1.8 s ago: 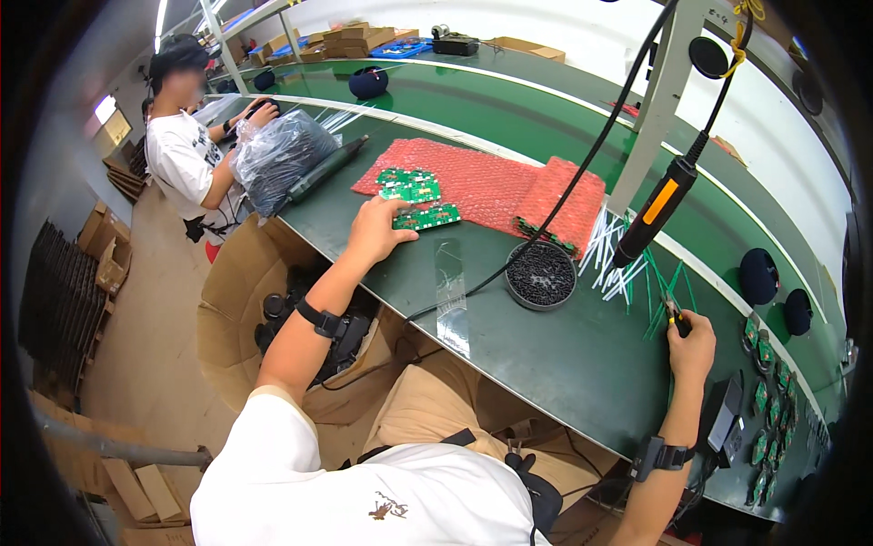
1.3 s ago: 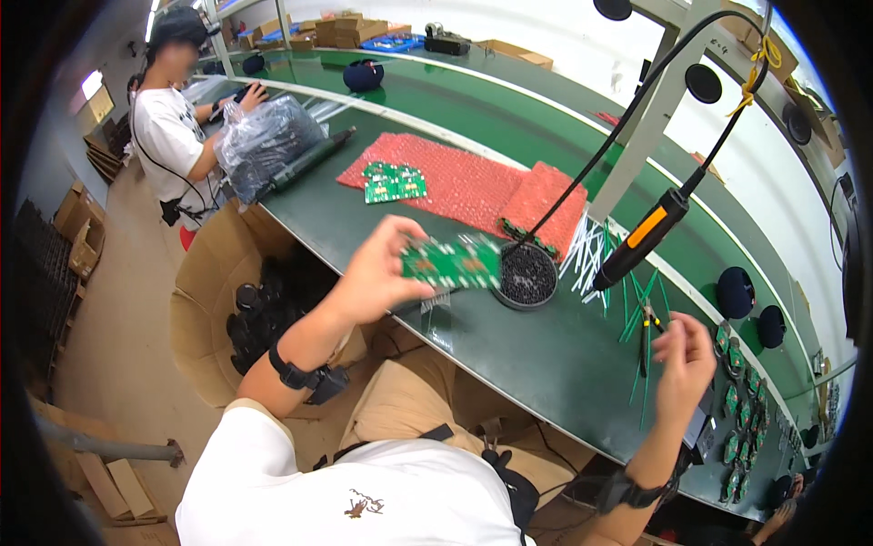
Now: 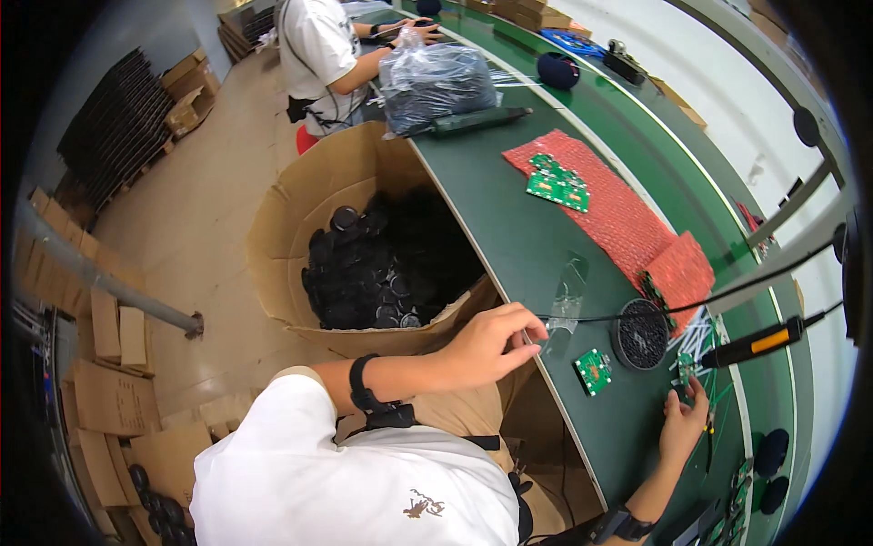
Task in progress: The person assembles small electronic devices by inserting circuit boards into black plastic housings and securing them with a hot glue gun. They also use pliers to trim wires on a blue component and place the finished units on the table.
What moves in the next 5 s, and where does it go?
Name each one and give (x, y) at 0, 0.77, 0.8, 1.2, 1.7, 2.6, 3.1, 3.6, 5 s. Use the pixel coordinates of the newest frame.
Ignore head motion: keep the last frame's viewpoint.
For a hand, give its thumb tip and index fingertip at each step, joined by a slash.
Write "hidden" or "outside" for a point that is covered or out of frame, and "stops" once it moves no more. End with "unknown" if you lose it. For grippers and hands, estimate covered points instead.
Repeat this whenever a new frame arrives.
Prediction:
small green circuit board: (686, 370) hidden hidden hidden hidden (684, 370) (684, 370) (684, 370) (621, 451)
stack of black plastic housings: hidden hidden hidden hidden (438, 296) (394, 198) (630, 224) stops
round black plastic housing: hidden hidden hidden hidden hidden (388, 177) (637, 212) (620, 186) (601, 454)
left hand: (534, 351)/(541, 336) (374, 231)/(372, 240) (376, 234)/(373, 243) (366, 229)/(371, 233) (442, 293)/(430, 287) (379, 181)/(390, 183) (639, 196)/(637, 201) (612, 168)/(606, 163) (621, 447)/(643, 424)
right hand: (675, 395)/(692, 377) (575, 436)/(597, 455) (576, 437)/(597, 455) (573, 443)/(596, 459) (573, 447)/(595, 463) (563, 431)/(584, 444) (560, 426)/(579, 435) (653, 389)/(655, 391) (610, 466)/(658, 449)

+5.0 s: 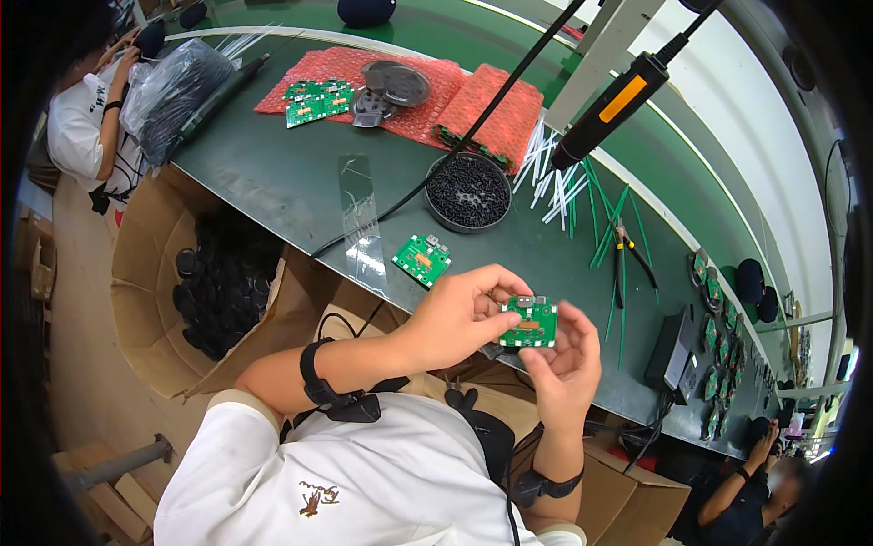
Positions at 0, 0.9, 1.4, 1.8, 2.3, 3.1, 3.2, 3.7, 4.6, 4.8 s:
round black plastic housing: (499, 341) (504, 320) (516, 319) (531, 332) (533, 334) (532, 335) (534, 334) (530, 332) (531, 345) (530, 342)
left hand: (517, 323)/(529, 284) (479, 358)/(509, 295) (496, 344)/(514, 312) (520, 341)/(525, 310) (522, 343)/(528, 314) (520, 341)/(531, 312) (518, 340)/(531, 311) (516, 338)/(533, 313) (517, 360)/(518, 325) (517, 356)/(518, 325)
right hand: (522, 348)/(569, 300) (544, 324)/(553, 306) (525, 343)/(540, 307) (526, 343)/(537, 317) (529, 344)/(538, 320) (531, 345)/(540, 325) (532, 342)/(541, 323) (527, 340)/(537, 322) stops

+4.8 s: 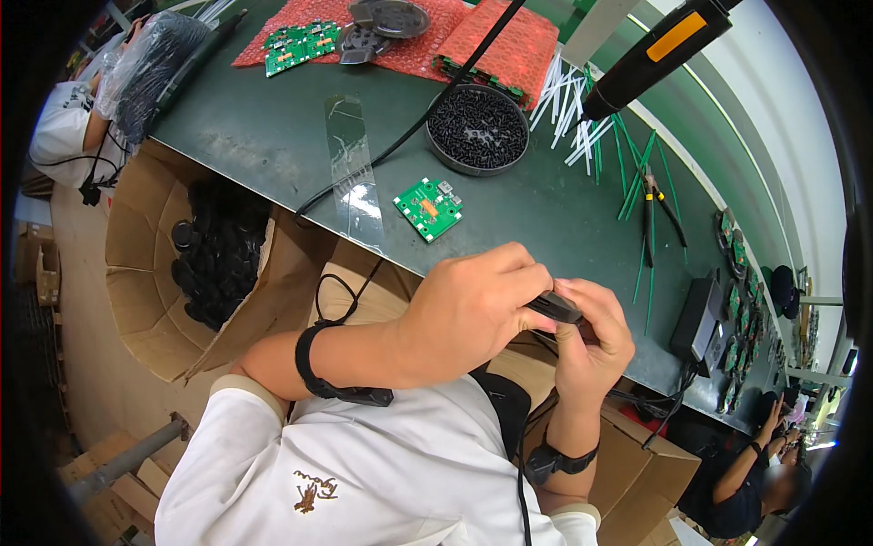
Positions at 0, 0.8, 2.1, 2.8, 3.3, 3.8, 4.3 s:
round black plastic housing: (554, 307) (550, 307) (538, 282) (538, 282) (538, 282) (542, 287) (544, 290)
black-and-orange electric screwdriver: (657, 55) (657, 55) (657, 55) (680, 132) (713, 197) (728, 226) (725, 246)
left hand: (539, 323)/(541, 287) (538, 323)/(542, 287) (499, 179)/(499, 166) (502, 130)/(502, 122) (512, 143)/(514, 135) (530, 262)/(537, 251) (535, 275)/(543, 258)
right hand: (546, 307)/(559, 286) (549, 310)/(562, 296) (566, 270)/(578, 236) (626, 141)/(643, 107) (663, 185)/(659, 146) (690, 188)/(687, 166) (688, 204)/(695, 184)

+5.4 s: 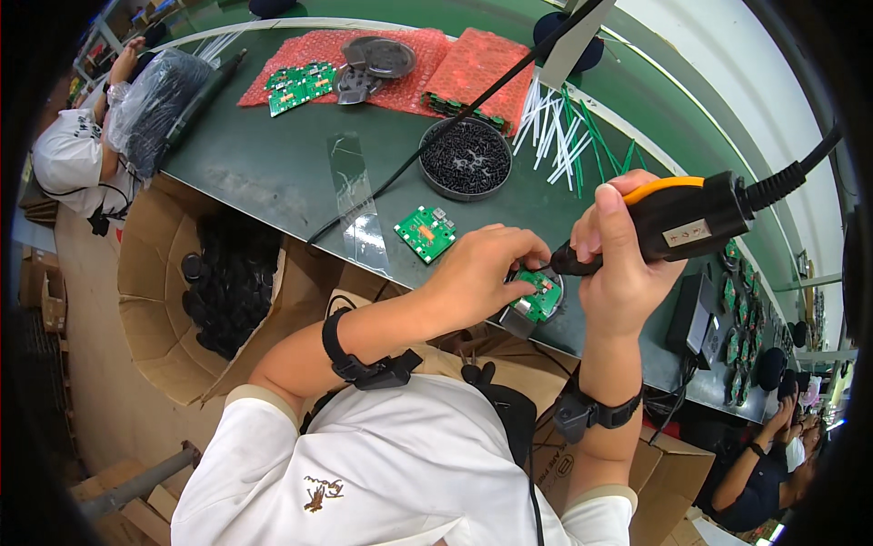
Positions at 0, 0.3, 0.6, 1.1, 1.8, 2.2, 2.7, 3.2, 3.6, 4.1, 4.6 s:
yellow-and-black cutting pliers: (636, 202) (636, 202) (636, 202) (636, 202) (636, 202) (636, 202) (636, 202) (636, 202) (636, 202) (624, 200) (655, 285)
small green circuit board: (539, 295) (539, 292) (539, 293) (534, 294) (743, 320) hidden hidden hidden hidden hidden hidden
round black plastic housing: (536, 298) (536, 295) (536, 297) (533, 296) (739, 318) (740, 397) hidden hidden hidden hidden hidden
black-and-orange electric screwdriver: (660, 224) (659, 226) (659, 227) (651, 219) (652, 119) stops
navy blue round speaker shell: (567, 41) (567, 41) (567, 41) (567, 41) (567, 41) (567, 41) (567, 41) (681, 70) (625, 270) (594, 260) (594, 276)
white zip tie tail: hidden hidden hidden hidden (696, 78) (696, 78) (696, 78) (717, 155) (723, 286) (687, 315) (698, 303)
left hand: (528, 292)/(540, 256) (528, 292)/(542, 255) (527, 291)/(539, 258) (526, 291)/(536, 258) (491, 287)/(505, 270) (499, 290)/(507, 286) (503, 290)/(510, 288) (510, 294)/(517, 286) (575, 281)/(594, 267) (573, 307)/(606, 267) (584, 308)/(603, 277)
right hand: (598, 191)/(618, 184) (593, 191)/(616, 185) (602, 188)/(612, 190) (579, 204)/(599, 178) (754, 335)/(748, 335) (758, 394)/(753, 392) (698, 170)/(698, 163) (641, 113)/(655, 99) (568, 318)/(590, 291) (607, 219)/(629, 219) (652, 302)/(641, 297)

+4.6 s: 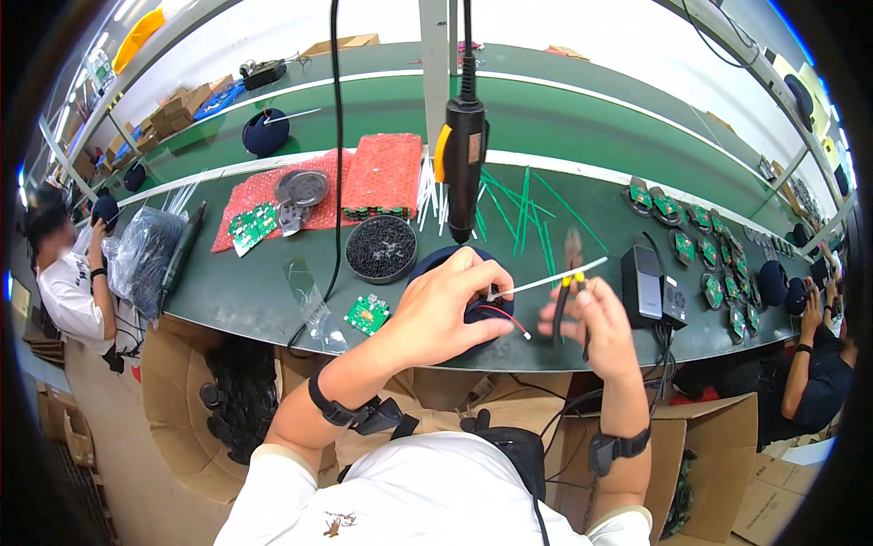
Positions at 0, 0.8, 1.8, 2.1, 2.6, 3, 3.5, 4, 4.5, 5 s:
yellow-and-black cutting pliers: (573, 280) (530, 318) (560, 282) (560, 280) (560, 280) (560, 280) (560, 280) (557, 283) (643, 262) (639, 343)
navy blue round speaker shell: (460, 298) (457, 292) (466, 300) (467, 297) (573, 197) (557, 124) (578, 128) stops
navy blue round speaker shell: (266, 132) (266, 132) (266, 132) (266, 132) (266, 132) (266, 132) (312, 124) (309, 129) (272, 258) (461, 313)
white zip tie tail: (557, 277) (559, 280) (448, 214) (393, 242) hidden hidden hidden hidden hidden hidden
white zip tie tail: (295, 115) (295, 115) (295, 115) (295, 115) (295, 115) (295, 115) (295, 115) (310, 96) (286, 239) (565, 328)
left hand: (501, 327)/(504, 295) (498, 317)/(508, 294) (441, 266)/(438, 268) (396, 273)/(394, 274) (398, 309)/(406, 279) (329, 318)/(339, 288) (314, 141)/(311, 116) (319, 146)/(307, 122) (292, 342)/(244, 289) (487, 375)/(516, 334)
right hand: (577, 295)/(567, 296) (549, 349)/(534, 305) (561, 303)/(574, 258) (498, 347)/(502, 288) (577, 242)/(607, 197) (547, 132)/(572, 115) (547, 207)/(561, 207) (556, 304)/(573, 300) (653, 278)/(627, 254) (614, 350)/(622, 337)

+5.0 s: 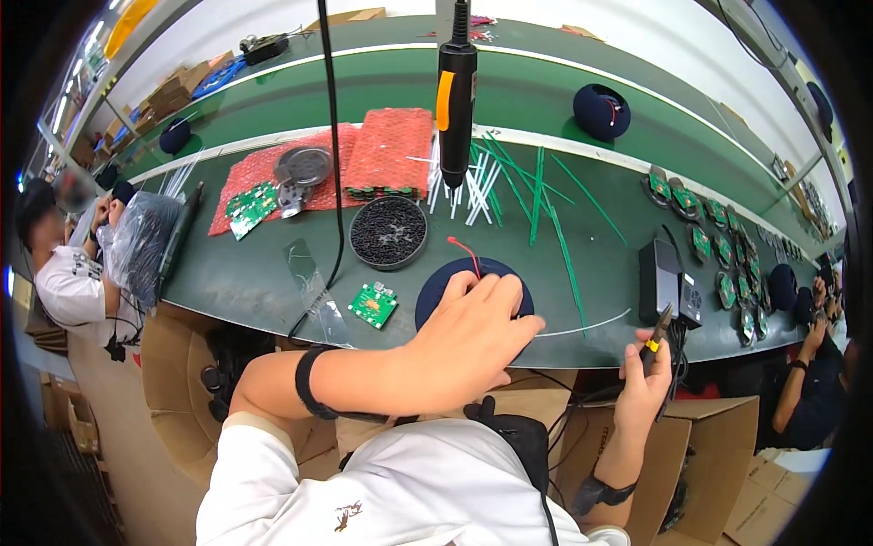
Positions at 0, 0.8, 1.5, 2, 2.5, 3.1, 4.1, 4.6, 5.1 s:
yellow-and-black cutting pliers: (653, 343) (549, 352) (601, 283) (596, 283) stops
small green circuit board: (372, 304) (372, 304) (372, 304) (372, 304) (375, 306) (377, 304) (409, 315) (473, 332) (498, 310)
navy blue round speaker shell: (473, 307) (482, 296) (489, 302) (536, 274) (562, 119) (583, 104) stops
white zip tie tail: (584, 328) (614, 341) (484, 192) hidden hidden hidden hidden hidden hidden
left hand: (499, 373)/(532, 332) (514, 353)/(543, 322) (459, 213)/(455, 213) (386, 266)/(388, 241) (371, 301)/(369, 288) (373, 300)/(367, 285) (422, 340)/(402, 291) (318, 224)/(300, 202) (260, 184)/(259, 174)
right hand: (628, 348)/(636, 334) (547, 368)/(554, 332) (592, 294)/(616, 267) (540, 336)/(578, 294) (563, 143)/(591, 115) (542, 133)/(553, 109) (573, 295)/(581, 282) (474, 333)/(475, 300) (501, 313)/(502, 277)

